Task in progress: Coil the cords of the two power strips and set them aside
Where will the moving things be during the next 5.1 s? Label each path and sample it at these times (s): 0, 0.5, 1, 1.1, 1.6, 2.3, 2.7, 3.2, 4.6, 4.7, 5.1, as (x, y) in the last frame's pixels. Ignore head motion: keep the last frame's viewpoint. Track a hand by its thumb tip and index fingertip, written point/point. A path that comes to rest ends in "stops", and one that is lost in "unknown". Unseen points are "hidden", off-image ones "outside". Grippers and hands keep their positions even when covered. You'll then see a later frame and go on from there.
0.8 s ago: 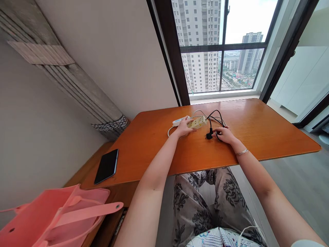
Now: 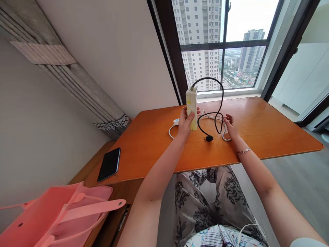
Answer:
yellowish power strip with black cord: (192, 110) (190, 120) (170, 120) (154, 119) (134, 130) (186, 137) (197, 140) (203, 143) (203, 142) (204, 141) (207, 140)
left hand: (193, 112)/(192, 108) (193, 122)/(191, 115) (172, 120)/(171, 115) (159, 118)/(158, 116) (139, 124)/(134, 129) (193, 144)/(188, 127) (203, 146)/(199, 127) (206, 139)/(205, 125) (210, 124)/(215, 124) (212, 126)/(217, 126) (207, 121)/(212, 134)
right hand: (223, 120)/(225, 115) (215, 126)/(211, 132) (221, 131)/(219, 132) (238, 116)/(237, 118) (268, 109)/(270, 107) (209, 124)/(210, 114) (224, 104)/(221, 111) (222, 98)/(219, 103) (219, 144)/(213, 143) (217, 143)/(210, 143) (207, 121)/(203, 112)

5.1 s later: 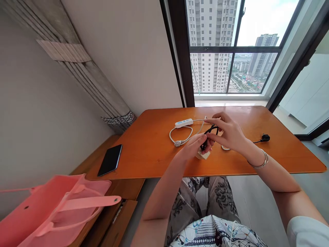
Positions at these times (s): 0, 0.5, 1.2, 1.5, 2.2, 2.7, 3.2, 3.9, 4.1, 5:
yellowish power strip with black cord: (204, 153) (197, 153) (195, 151) (201, 156) (202, 162) (196, 161) (197, 168) (193, 171) (197, 176) (200, 179)
left hand: (205, 134)/(210, 146) (197, 135)/(196, 142) (196, 119)/(200, 128) (197, 122)/(199, 129) (174, 127)/(176, 140) (179, 130)/(181, 144) (195, 141)/(198, 146) (197, 143)/(200, 151) (196, 142)/(199, 155) (186, 133)/(184, 149)
right hand: (207, 133)/(203, 123) (216, 124)/(213, 124) (217, 121)/(212, 115) (217, 122)/(212, 117) (226, 149)/(223, 136) (218, 160)/(212, 156) (198, 164)/(198, 163) (210, 153)/(210, 151) (206, 140)/(204, 132) (210, 146)/(210, 145)

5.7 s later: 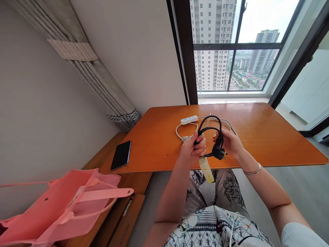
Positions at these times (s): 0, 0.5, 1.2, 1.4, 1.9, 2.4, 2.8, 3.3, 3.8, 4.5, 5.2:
yellowish power strip with black cord: (206, 169) (205, 168) (205, 165) (207, 162) (209, 155) (215, 155) (229, 141) (228, 139) (226, 143) (224, 143) (222, 146)
left hand: (200, 128)/(197, 142) (199, 126)/(198, 141) (187, 127)/(186, 139) (187, 125)/(186, 139) (182, 124)/(184, 138) (183, 122)/(184, 137) (196, 129)/(195, 144) (197, 137)/(199, 149) (212, 138)/(211, 148) (208, 137)/(207, 145) (221, 145)/(219, 147)
right hand: (220, 129)/(218, 134) (213, 148)/(212, 140) (226, 151)/(227, 150) (219, 153)/(219, 146) (209, 167)/(220, 146) (226, 163)/(225, 155) (246, 138)/(225, 128) (236, 129)/(219, 134) (225, 131)/(220, 142) (223, 134)/(222, 139) (218, 139)/(223, 142)

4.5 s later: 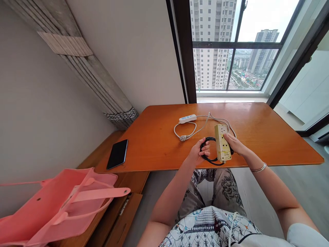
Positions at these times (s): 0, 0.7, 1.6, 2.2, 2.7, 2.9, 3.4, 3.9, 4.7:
yellowish power strip with black cord: (223, 143) (221, 145) (217, 134) (249, 109) (244, 109) stops
left hand: (206, 137)/(206, 144) (220, 144)/(217, 147) (215, 137)/(214, 135) (206, 146)/(206, 142) (206, 149)/(207, 145) (207, 149)/(208, 146) (207, 149)/(208, 148) (208, 149)/(209, 148) (184, 121)/(183, 116)
right hand: (222, 134)/(221, 139) (216, 139)/(222, 141) (223, 138)/(220, 136) (253, 109)/(251, 110) (248, 111)/(250, 113) (252, 112)/(256, 113) (243, 121)/(241, 120) (228, 125)/(230, 124) (241, 129)/(241, 131)

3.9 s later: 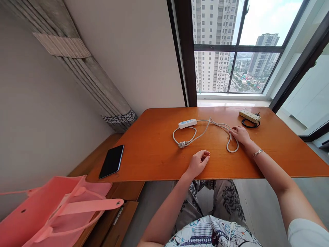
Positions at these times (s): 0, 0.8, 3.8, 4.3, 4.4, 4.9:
white power strip with white cord: (187, 123) (188, 123) (186, 142) (196, 153) (201, 166) (193, 177)
left hand: (209, 157)/(210, 156) (184, 126)/(183, 121) (187, 149)/(182, 142) (195, 165)/(194, 150) (194, 165)/(203, 153) (186, 162)/(191, 150)
right hand: (230, 131)/(232, 129) (245, 137)/(245, 138) (250, 143)/(246, 130) (229, 125)/(227, 121) (225, 126)/(221, 125) (220, 140)/(214, 136)

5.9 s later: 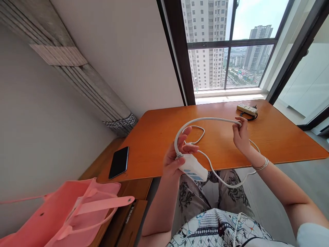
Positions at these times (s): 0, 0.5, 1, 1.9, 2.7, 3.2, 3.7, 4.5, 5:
white power strip with white cord: (193, 167) (197, 150) (189, 152) (203, 191) (203, 182) (200, 189) (198, 186) (198, 173) (201, 171)
left hand: (183, 157)/(183, 138) (200, 146)/(202, 131) (214, 150)/(222, 140) (211, 175)/(210, 167) (208, 151)/(210, 152) (203, 149)/(209, 152) (178, 139)/(195, 147) (172, 145)/(183, 150) (192, 151)/(195, 154)
right hand: (232, 126)/(232, 120) (222, 141)/(216, 131) (215, 154)/(212, 137) (216, 148)/(210, 138) (211, 138)/(204, 138) (219, 137)/(210, 139) (212, 147)/(206, 145) (225, 152)/(219, 148) (217, 160)/(214, 157)

